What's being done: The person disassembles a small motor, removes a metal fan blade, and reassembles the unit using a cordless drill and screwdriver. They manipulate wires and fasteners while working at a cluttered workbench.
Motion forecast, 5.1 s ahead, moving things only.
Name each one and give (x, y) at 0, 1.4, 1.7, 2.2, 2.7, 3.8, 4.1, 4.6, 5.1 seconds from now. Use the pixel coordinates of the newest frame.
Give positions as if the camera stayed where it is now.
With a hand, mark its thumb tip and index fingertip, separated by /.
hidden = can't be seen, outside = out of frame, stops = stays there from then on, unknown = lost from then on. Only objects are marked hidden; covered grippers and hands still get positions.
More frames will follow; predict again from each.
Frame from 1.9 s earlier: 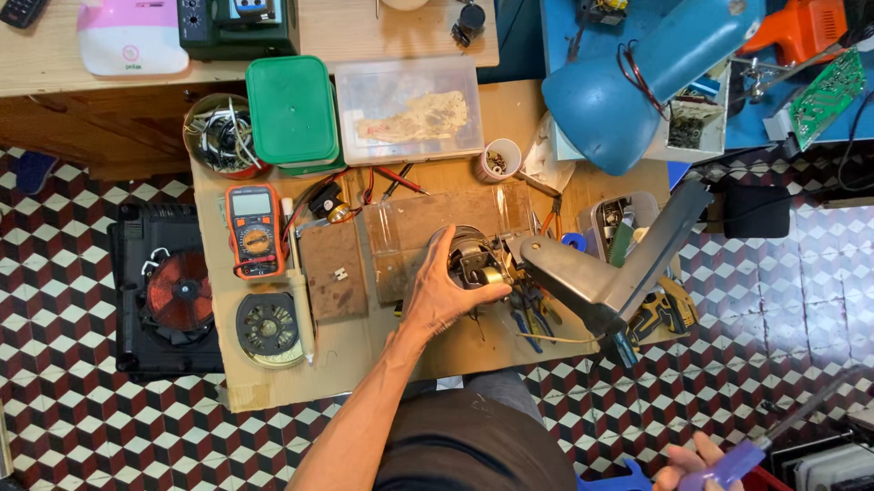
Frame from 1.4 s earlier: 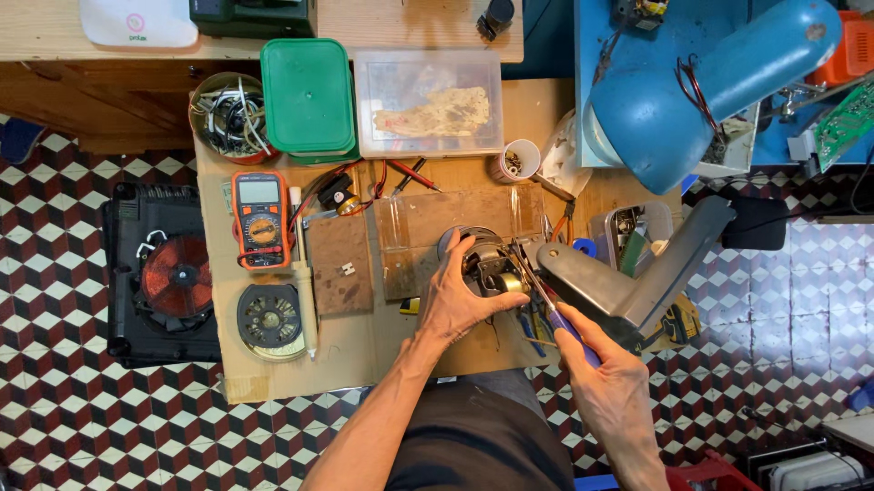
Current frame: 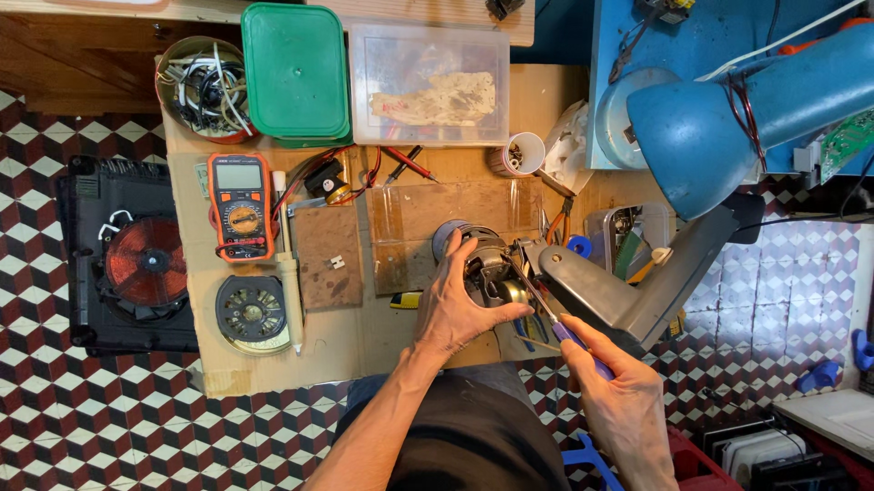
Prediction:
grey desk fan body with exposed motor: (574, 280) (568, 273) (569, 273) (571, 270) (568, 266) (566, 258) (568, 262) (564, 248) (577, 251)
purple-handled screwdriver: (557, 327) (554, 310) (557, 310) (557, 309) (562, 314) (556, 286) (560, 295) (555, 282) (554, 286)
left hand: (527, 314)/(473, 237) (531, 316)/(476, 236) (532, 314)/(476, 235) (531, 315)/(476, 234) (528, 309)/(479, 234) (530, 302)/(480, 231) (531, 304)/(476, 230) (529, 291)/(449, 227) (528, 287)/(454, 226)
right hand: (567, 345)/(568, 319) (563, 324)/(566, 303) (567, 325)/(569, 305) (564, 317)/(565, 305) (571, 301)/(555, 308) (569, 317)/(571, 288) (562, 308)/(574, 278) (555, 293)/(576, 273) (567, 305)/(575, 275)

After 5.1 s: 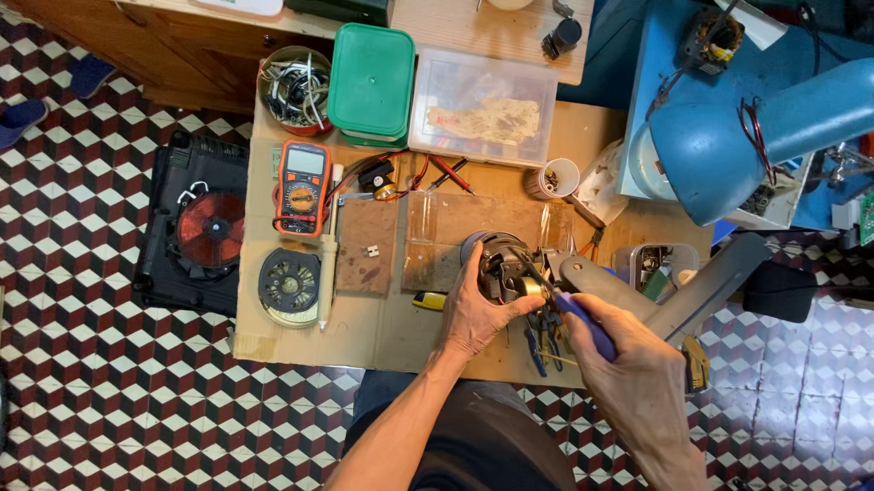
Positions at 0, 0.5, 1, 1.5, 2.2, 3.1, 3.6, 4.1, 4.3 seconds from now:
purple-handled screwdriver: (563, 300) (527, 295) (523, 294) (516, 296) (525, 318) (501, 277) (506, 280) (512, 283) (521, 282)
right hand: (573, 318)/(584, 293) (532, 306)/(542, 288) (528, 306)/(538, 287) (518, 310)/(528, 292) (526, 302)/(516, 310) (497, 278)/(494, 293) (502, 284)/(502, 298) (511, 292)/(516, 310) (531, 311)/(543, 302)

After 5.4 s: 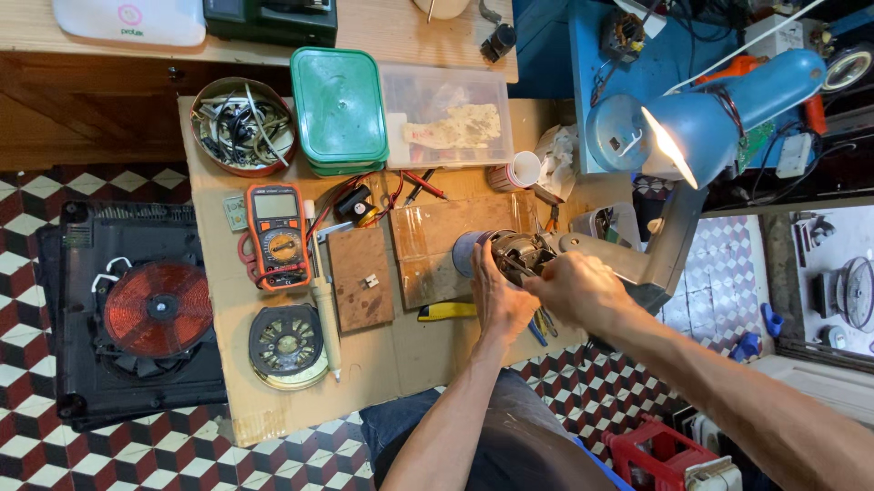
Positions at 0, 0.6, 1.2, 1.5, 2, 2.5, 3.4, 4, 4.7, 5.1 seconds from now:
grey desk fan body with exposed motor: (595, 252) (596, 244) (602, 248) (594, 242) (588, 239) (585, 241) (593, 262) (568, 250) (527, 300) (548, 382)
purple-handled screwdriver: (533, 277) (540, 268) (537, 269) (534, 262) (560, 266) (541, 275) (643, 296) (629, 275) (632, 306) (605, 293)
left hand: (545, 281)/(483, 238) (551, 281)/(486, 236) (552, 276)/(487, 235) (551, 269)/(483, 229) (558, 276)/(483, 226) (552, 272)/(474, 227) (548, 281)/(467, 245) (555, 253)/(546, 241) (586, 278)/(583, 275) (568, 343)/(544, 351)
right hand: (539, 286)/(554, 295) (544, 274)/(549, 290) (548, 282)/(558, 291) (556, 287)/(561, 277) (565, 259)/(585, 260) (572, 315)/(550, 303) (660, 276)/(650, 267) (625, 264)/(604, 256) (615, 302)/(607, 288) (592, 304)/(580, 290)

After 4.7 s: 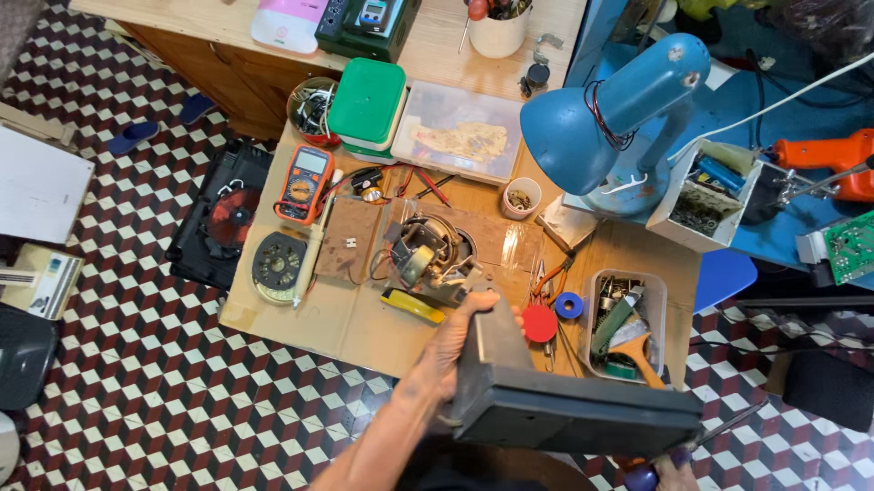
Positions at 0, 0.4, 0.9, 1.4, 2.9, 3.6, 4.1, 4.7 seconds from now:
grey desk fan body with exposed motor: (489, 341) (369, 344) (354, 335) (365, 289) (375, 286) (353, 300) (364, 309) (375, 289)
purple-handled screwdriver: (676, 454) (628, 408) (591, 427) (564, 444) (490, 271) (484, 262) (470, 240) (481, 240)
left hand: (489, 296)/(511, 308) (398, 314)/(401, 332) (348, 364)/(359, 327) (343, 306)/(371, 263) (420, 298)/(414, 224) (435, 289)/(426, 226) (444, 286)/(427, 234) (435, 278)/(457, 224)
right hand: (649, 435)/(648, 413) (598, 408)/(600, 392) (566, 424)/(569, 409) (537, 434)/(545, 423) (491, 281)/(503, 269) (485, 271)/(494, 262) (470, 249)/(485, 252) (484, 238)/(486, 247)

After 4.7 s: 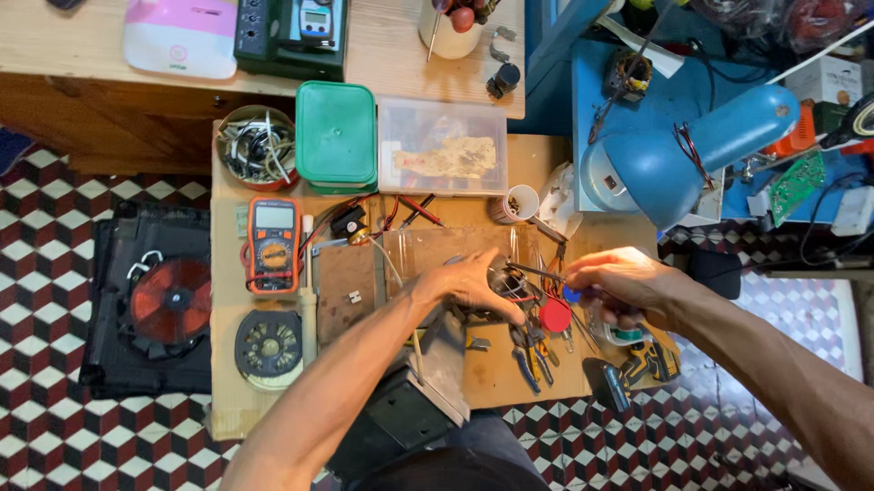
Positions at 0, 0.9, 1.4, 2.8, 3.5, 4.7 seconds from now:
grey desk fan body with exposed motor: (437, 341) (468, 372) (473, 376) (464, 354) (458, 327) (472, 342)
purple-handled screwdriver: (564, 281) (570, 308) (577, 306) (588, 312) (570, 356) (569, 385)
left hand: (517, 323)/(491, 249) (535, 343)/(509, 262) (538, 347)/(512, 267) (536, 338)/(509, 252) (444, 252)/(443, 254) (491, 323)/(482, 315)
right hand: (575, 282)/(565, 284) (573, 309)/(577, 308) (581, 319)/(596, 326) (595, 322)/(614, 330) (576, 371)/(580, 344) (581, 401)/(581, 371)

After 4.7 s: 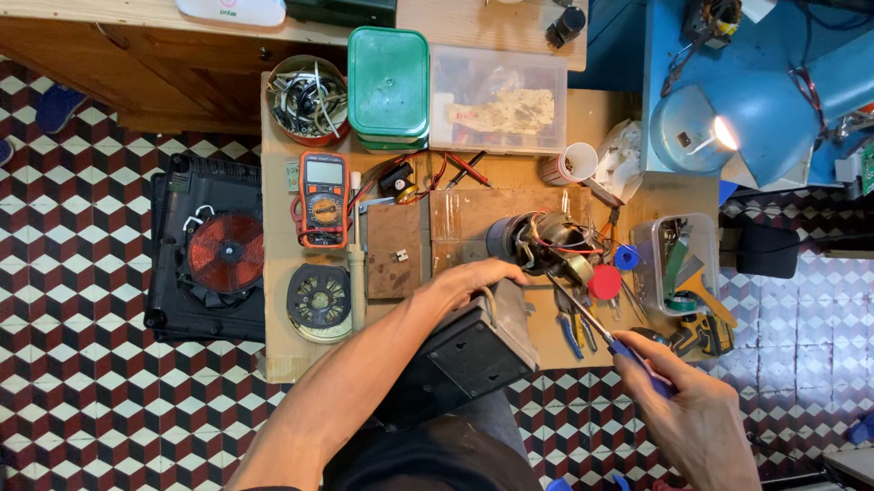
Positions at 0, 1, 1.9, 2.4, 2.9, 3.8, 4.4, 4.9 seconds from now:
purple-handled screwdriver: (613, 345) (594, 287) (586, 282) (592, 297) (571, 274) (580, 274) (589, 282) (586, 279)
left hand: (525, 282)/(511, 274) (526, 280)/(507, 256) (527, 280)/(499, 255) (530, 270)/(510, 264) (529, 275)/(509, 255) (533, 273)/(510, 259) (528, 271)/(500, 258) (522, 271)/(497, 258)
right hand: (627, 362)/(626, 332) (600, 305)/(603, 282) (591, 294)/(593, 278) (588, 282)/(580, 297) (578, 276)/(573, 292) (583, 284)/(597, 259) (602, 293)/(619, 277) (606, 284)/(634, 275)

